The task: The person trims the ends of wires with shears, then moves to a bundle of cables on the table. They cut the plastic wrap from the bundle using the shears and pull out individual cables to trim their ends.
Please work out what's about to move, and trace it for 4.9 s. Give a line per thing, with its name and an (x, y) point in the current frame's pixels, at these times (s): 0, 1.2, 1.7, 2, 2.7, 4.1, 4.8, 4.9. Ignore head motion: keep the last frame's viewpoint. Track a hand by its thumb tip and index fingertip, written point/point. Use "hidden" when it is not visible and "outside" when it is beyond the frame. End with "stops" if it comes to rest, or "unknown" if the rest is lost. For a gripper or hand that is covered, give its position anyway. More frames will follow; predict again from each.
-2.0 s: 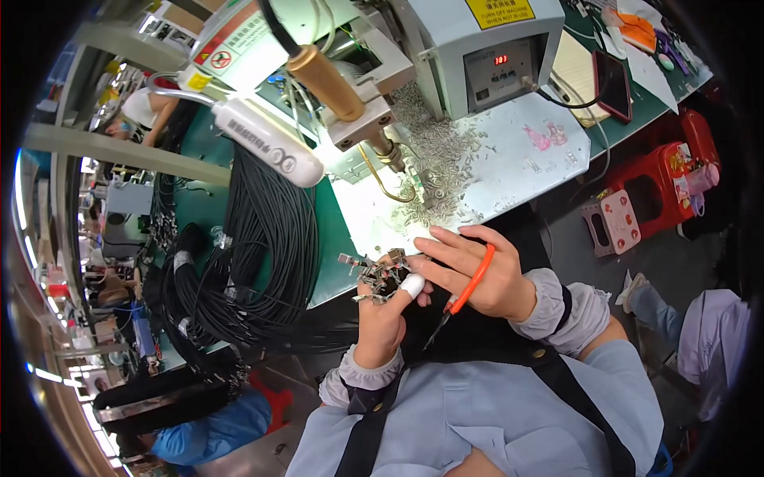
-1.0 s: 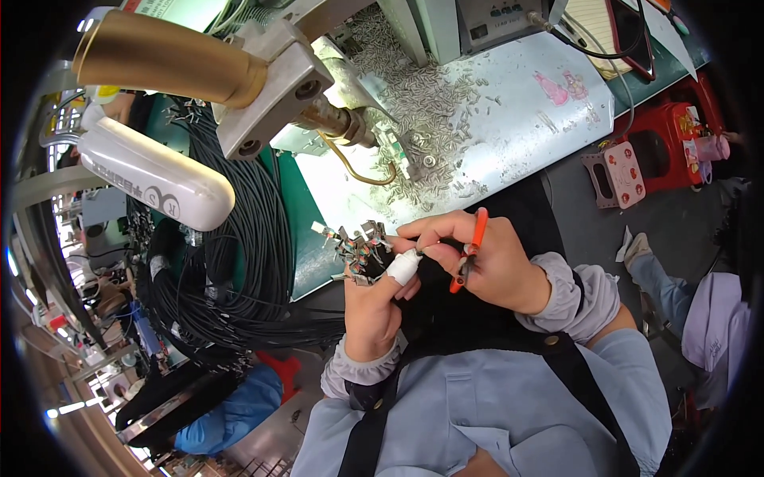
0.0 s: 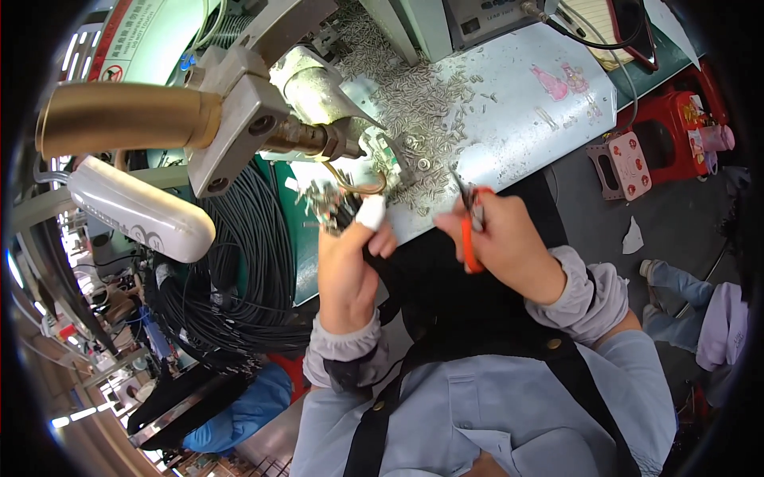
orange-handled shears: (470, 219) (430, 159) (454, 219) (490, 299) (527, 289) (449, 259) (411, 144) (411, 145)
bundle of black cables with metal connectors: (334, 207) (328, 197) (352, 254) (348, 256) (366, 263) (359, 273) (336, 188) (335, 191)
left hand: (377, 207)/(373, 195) (361, 191)/(370, 179) (397, 251)/(387, 231) (389, 251)/(378, 232) (403, 261)/(394, 234) (408, 258)/(393, 246) (366, 178)/(370, 168) (365, 178)/(369, 169)
right hand: (442, 224)/(460, 223) (412, 165)/(416, 166) (430, 232)/(430, 220) (452, 284)/(445, 278) (507, 231)/(498, 224) (433, 274)/(467, 258) (397, 154)/(413, 156) (396, 156)/(410, 158)

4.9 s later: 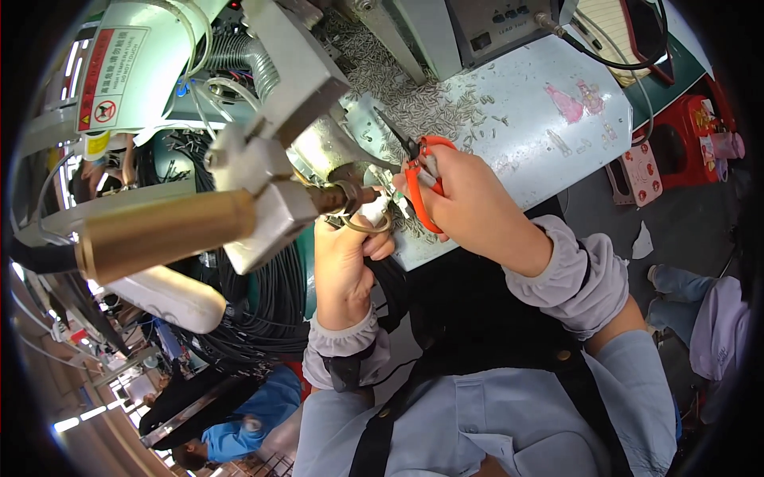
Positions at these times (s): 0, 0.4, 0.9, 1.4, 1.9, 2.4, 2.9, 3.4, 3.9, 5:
orange-handled shears: (418, 168) (417, 171) (439, 237) (460, 247) (451, 246) (456, 295) (465, 263) (451, 276) (419, 165) (438, 255)
bundle of black cables with metal connectors: (341, 217) (345, 218) (373, 281) (369, 296) (370, 293) (355, 285) (366, 286) (352, 285) (343, 213) (371, 285)
left hand: (371, 203)/(376, 192) (366, 206)/(374, 197) (402, 267)/(401, 245) (410, 278)/(400, 261) (414, 274)/(399, 262) (403, 285)/(386, 269) (414, 280)/(403, 267) (398, 274)/(388, 258) (372, 201)/(377, 192) (395, 267)/(394, 247)
right hand: (403, 181)/(417, 182) (403, 182)/(412, 178) (414, 240)/(423, 237) (421, 250)/(427, 255) (414, 251)/(438, 287) (436, 268)/(433, 264) (435, 265)/(441, 261) (442, 282)/(469, 273) (405, 183)/(425, 184) (442, 240)/(427, 215)

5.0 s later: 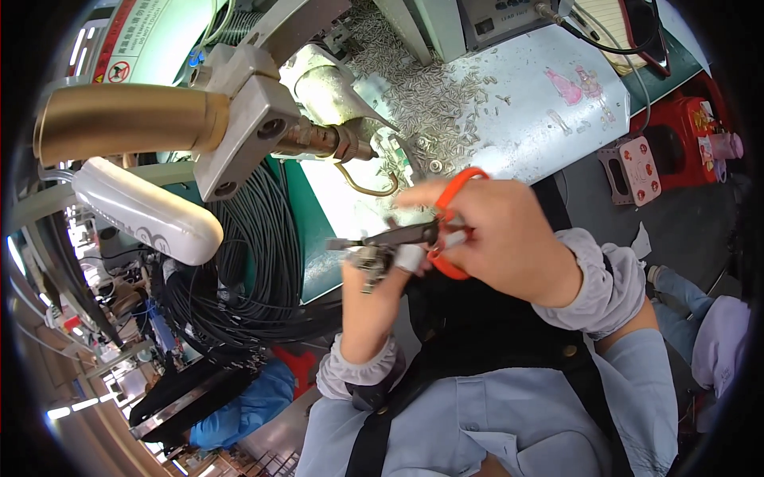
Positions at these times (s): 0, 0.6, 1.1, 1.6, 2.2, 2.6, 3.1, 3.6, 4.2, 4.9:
orange-handled shears: (443, 228) (466, 260) (472, 220) (455, 246) (420, 147) (419, 150) (476, 198) (479, 210) (472, 213) (471, 269)
bundle of black cables with metal connectors: (374, 260) (360, 256) (362, 257) (351, 251) (348, 193) (351, 195) (357, 252) (380, 265) (416, 293) (374, 252)
left hand: (399, 242)/(398, 222) (411, 252)/(399, 232) (410, 243)/(396, 228) (397, 234)/(390, 226) (374, 175)/(382, 173) (374, 183)/(380, 175) (395, 241)/(400, 216) (423, 259)/(425, 245) (425, 257)/(425, 244) (415, 256)/(407, 246)
right hand: (447, 214)/(432, 186) (439, 237)/(431, 220) (427, 238)/(433, 221) (435, 255)/(467, 246) (409, 156)/(426, 158) (412, 163)/(426, 156) (440, 189)/(443, 181) (432, 226)/(433, 222) (438, 228)/(459, 255) (447, 236)/(430, 230)

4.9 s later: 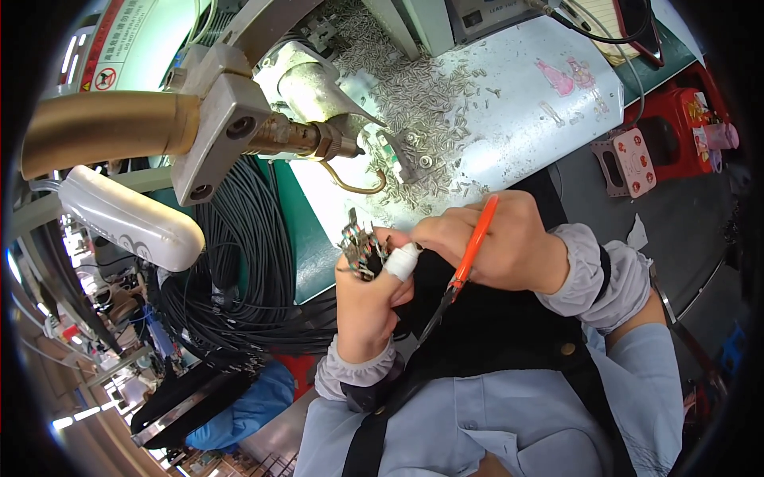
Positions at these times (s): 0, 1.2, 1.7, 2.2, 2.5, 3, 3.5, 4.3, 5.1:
orange-handled shears: (463, 266) (466, 254) (468, 233) (407, 142) (411, 140) (424, 152) (438, 216) (477, 253) (465, 262)
bundle of black cables with metal connectors: (364, 252) (361, 275) (329, 200) (331, 188) (348, 195) (330, 190) (377, 256) (367, 273) (360, 276)
left hand: (406, 254)/(398, 244) (407, 260)/(400, 246) (369, 202)/(364, 189) (360, 175)/(363, 164) (363, 183)/(364, 170) (372, 186)/(370, 178) (409, 256)/(416, 231) (414, 260)/(396, 245) (408, 264)/(397, 252)
right hand: (438, 233)/(420, 227) (451, 268)/(482, 259) (444, 246)/(461, 250) (394, 155)/(408, 162) (396, 152)/(408, 163) (401, 156)/(415, 166) (442, 220)/(427, 201) (424, 263)/(425, 246) (442, 267)/(460, 253)

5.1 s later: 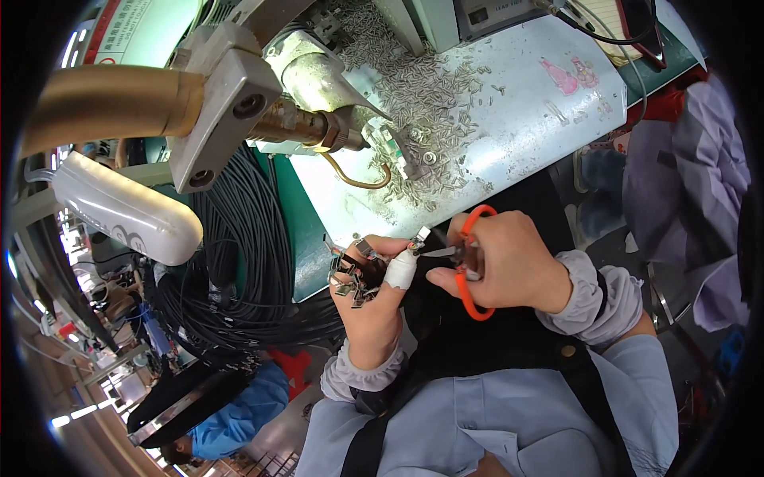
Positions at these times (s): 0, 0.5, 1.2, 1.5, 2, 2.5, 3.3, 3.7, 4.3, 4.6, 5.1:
orange-handled shears: (466, 259) (470, 232) (411, 140) (412, 139) (422, 238) (475, 258) (459, 247) (468, 226) (414, 140) (415, 138) (441, 218)
bundle of black cables with metal connectors: (361, 272) (340, 212) (356, 188) (338, 184) (375, 258) (346, 258) (350, 265) (335, 204) (347, 190) (349, 186) (373, 249)
left hand: (409, 260)/(398, 248) (379, 215)/(375, 202) (363, 177)/(368, 160) (364, 173)/(371, 160) (404, 249)/(402, 227) (394, 257)/(383, 230) (403, 250)/(390, 236) (374, 204)/(376, 189) (364, 171)/(368, 166) (366, 167)/(370, 163) (403, 233)/(404, 216)
right hand: (442, 264)/(460, 250) (441, 244)/(463, 238) (404, 149)/(418, 155) (404, 152)/(412, 150) (425, 213)/(421, 187) (435, 233)/(424, 224) (445, 252)/(460, 238) (436, 235)/(464, 234) (400, 149)/(411, 154) (403, 148)/(410, 148) (424, 192)/(426, 182)

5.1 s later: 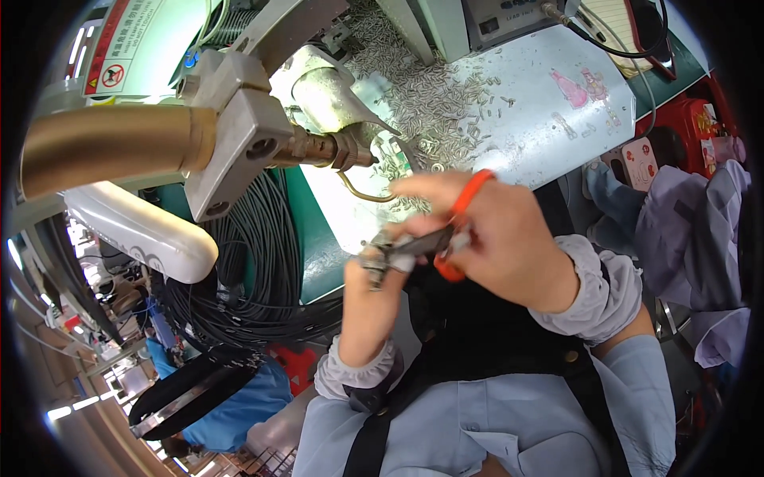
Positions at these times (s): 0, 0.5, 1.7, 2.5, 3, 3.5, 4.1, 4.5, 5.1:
orange-handled shears: (446, 234) (456, 293) (446, 261) (419, 153) (421, 154) (458, 234) (484, 277) (459, 273) (448, 266)
bundle of black cables with metal connectors: (380, 259) (362, 273) (360, 279) (345, 198) (339, 195) (394, 268) (372, 270) (399, 292) (362, 281)
left hand: (410, 244)/(411, 228) (400, 257)/(391, 248) (406, 263)/(395, 248) (369, 187)/(374, 180) (369, 190)/(375, 182) (419, 253)/(426, 238) (415, 260)/(413, 240) (415, 270)/(413, 245) (410, 260)/(397, 245)
right hand: (431, 208)/(433, 197) (444, 248)/(411, 230) (436, 273)/(466, 264) (401, 161)/(420, 167) (407, 165)/(422, 173) (468, 229)/(458, 219) (442, 250)/(430, 241) (437, 242)/(441, 233) (441, 270)/(456, 258)

